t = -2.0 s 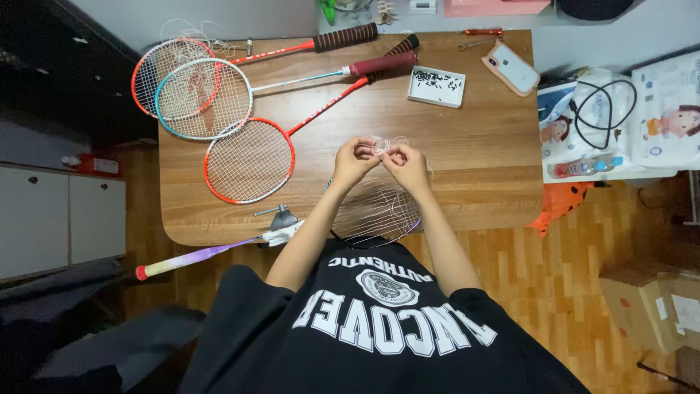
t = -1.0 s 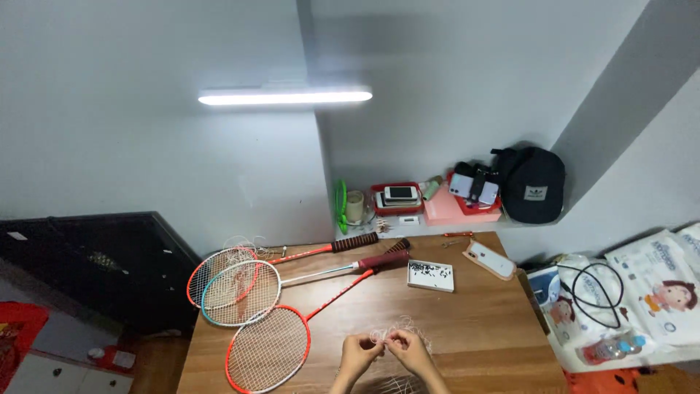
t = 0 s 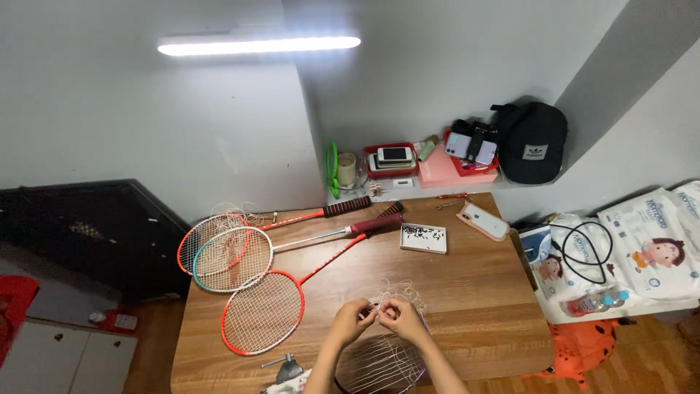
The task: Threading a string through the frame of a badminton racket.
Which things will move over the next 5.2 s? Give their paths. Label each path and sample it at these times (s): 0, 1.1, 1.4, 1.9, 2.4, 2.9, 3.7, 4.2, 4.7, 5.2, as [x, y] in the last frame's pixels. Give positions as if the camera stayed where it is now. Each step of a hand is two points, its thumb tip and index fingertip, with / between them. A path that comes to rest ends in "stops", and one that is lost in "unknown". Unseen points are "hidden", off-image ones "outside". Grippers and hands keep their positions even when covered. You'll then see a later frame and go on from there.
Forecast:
white racket string: [388, 300] [389, 301] [390, 303] [390, 300] [388, 301] [390, 307] [397, 302] [404, 303] [404, 304] [422, 305]
left hand: [373, 315]/[370, 314] [375, 318]/[372, 316] [372, 311]/[370, 308] [382, 309]/[377, 297] [380, 314]/[374, 305] [379, 313]/[378, 304] [388, 314]/[388, 307] [348, 290]/[347, 288] [348, 284]/[348, 275] [293, 291]/[282, 276]
right hand: [381, 317]/[381, 316] [381, 318]/[384, 318] [382, 323]/[384, 319] [385, 313]/[387, 312] [387, 314]/[389, 310] [384, 323]/[386, 322] [388, 311]/[389, 308] [460, 296]/[456, 306] [461, 303]/[458, 303] [478, 285]/[473, 285]

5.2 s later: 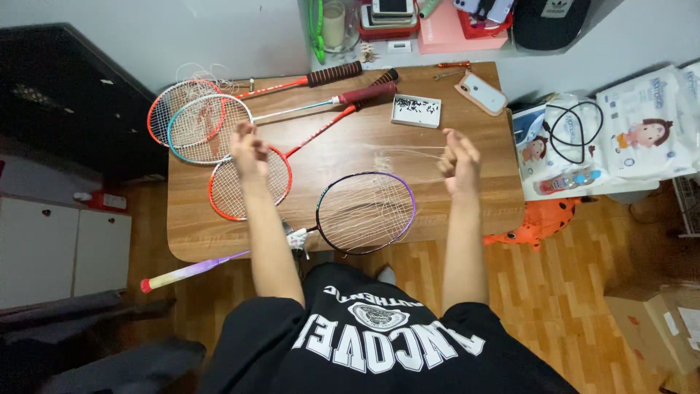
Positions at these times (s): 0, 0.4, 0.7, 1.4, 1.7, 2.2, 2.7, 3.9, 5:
white racket string: [394, 151] [442, 202] [440, 230] [464, 260] [404, 253] [446, 282] [432, 277] [389, 235] [373, 178]
left hand: [259, 136]/[244, 119] [253, 110]/[260, 104] [321, 177]/[326, 166] [419, 265]/[412, 277] [464, 323]/[446, 332] [407, 240]/[409, 250] [442, 327]/[452, 334] [394, 243]/[394, 253] [263, 118]/[249, 105]
right hand: [454, 131]/[448, 132] [494, 141]/[487, 149] [493, 194]/[505, 197] unknown

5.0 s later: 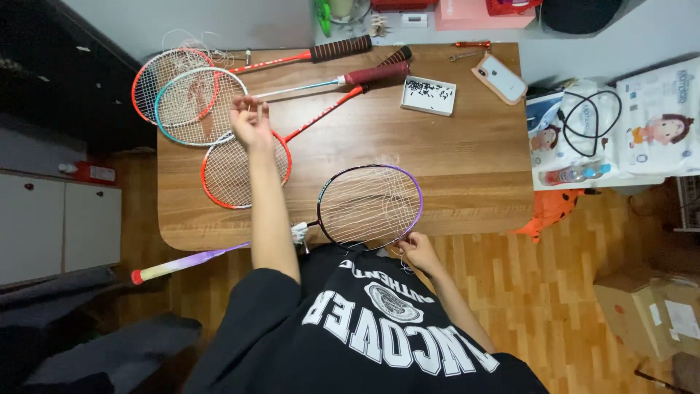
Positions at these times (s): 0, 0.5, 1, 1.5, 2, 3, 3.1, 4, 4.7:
white racket string: [377, 181] [373, 155] [367, 138] [360, 132] [345, 136] [321, 143] [321, 149] [377, 218] [362, 159]
left hand: [260, 110]/[245, 95] [370, 158]/[369, 159] [359, 137]/[359, 141] [351, 127]/[349, 125] [316, 106]/[313, 96] [251, 83]/[246, 82] [264, 105]/[254, 95] [356, 185]/[353, 191] [359, 147]/[361, 143]
right hand: [395, 244]/[396, 248] [395, 249]/[395, 253] [381, 246]/[380, 250] [385, 245]/[384, 248] [390, 241]/[387, 243] [385, 244]/[386, 248] [385, 244]/[385, 247] [388, 232]/[386, 233] [381, 237]/[381, 237]

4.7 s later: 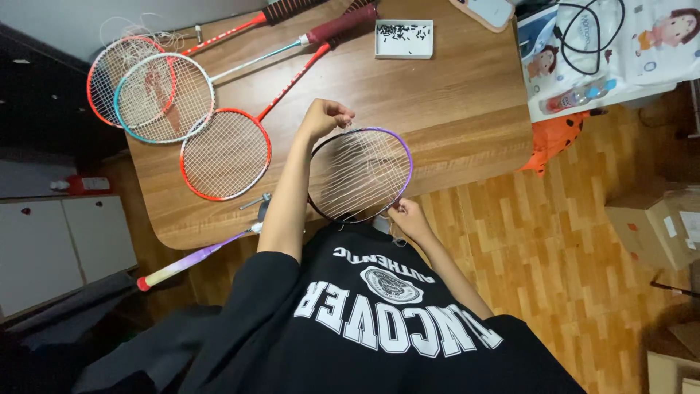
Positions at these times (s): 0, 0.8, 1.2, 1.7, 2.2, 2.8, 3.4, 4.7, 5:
white racket string: [355, 131] [352, 128] [346, 124] [383, 191] [409, 214] [416, 212] [404, 208] [361, 137] [357, 123]
left hand: [349, 119]/[352, 114] [344, 113]/[349, 110] [340, 110]/[345, 103] [350, 125]/[350, 119] [414, 235]/[400, 234] [406, 211]/[416, 215] [407, 220]/[408, 223] [256, 33]/[259, 18] [345, 127]/[345, 110]
right hand: [388, 211]/[389, 210] [393, 217]/[392, 217] [391, 218]/[391, 217] [411, 249]/[411, 249] [451, 269]/[452, 270] [452, 240]/[451, 232] [400, 201]/[398, 203] [404, 216]/[400, 221] [395, 212]/[393, 216]

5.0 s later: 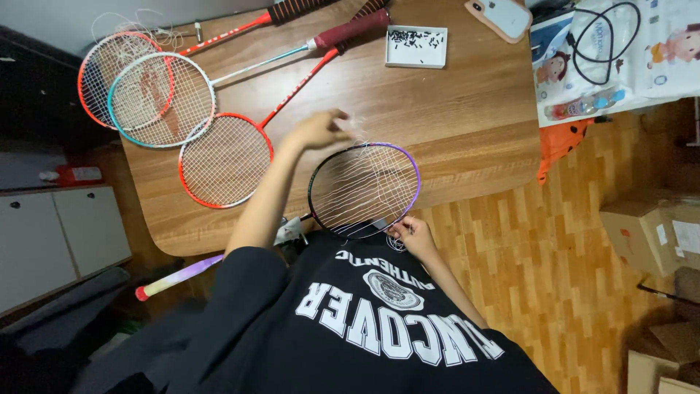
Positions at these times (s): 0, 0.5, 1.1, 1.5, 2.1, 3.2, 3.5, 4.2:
white racket string: [357, 131] [352, 120] [353, 135] [331, 106] [358, 136] [359, 138] [361, 143] [367, 132]
left hand: [344, 136]/[344, 117] [347, 116]/[349, 104] [345, 130]/[348, 135] [304, 56]/[305, 46] [340, 77]/[352, 70] [342, 120]/[344, 114] [347, 126]/[348, 116] [355, 144]/[355, 140]
right hand: [393, 223]/[391, 228] [392, 224]/[388, 228] [393, 221]/[390, 226] [398, 226]/[393, 229] [398, 227]/[393, 229] [394, 221]/[391, 226] [394, 221]/[392, 226] [415, 183]/[415, 176]

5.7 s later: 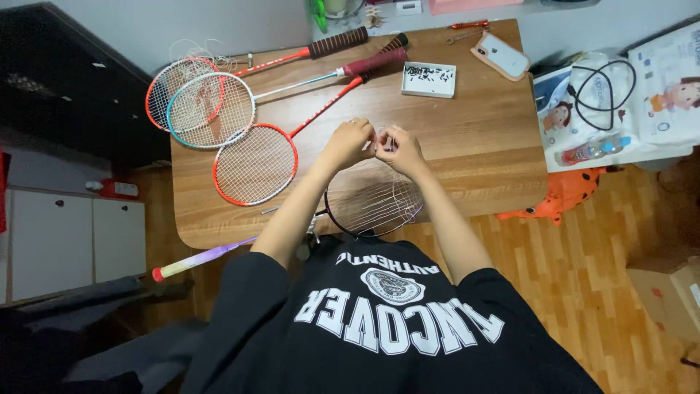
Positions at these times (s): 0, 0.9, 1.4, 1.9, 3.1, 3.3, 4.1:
white racket string: [380, 146] [383, 143] [380, 144] [381, 115] [386, 127] [386, 127] [385, 133]
left hand: [373, 144]/[368, 140] [378, 140]/[378, 138] [359, 122]/[355, 114] [371, 103]/[370, 102] [380, 121]/[379, 118] [379, 124]/[377, 123] [381, 131]/[380, 128]
right hand: [377, 145]/[380, 143] [381, 136]/[381, 132] [383, 152]/[393, 162] [372, 127]/[373, 124] [387, 120]/[384, 126] [388, 122]/[385, 129] [387, 125]/[384, 137]

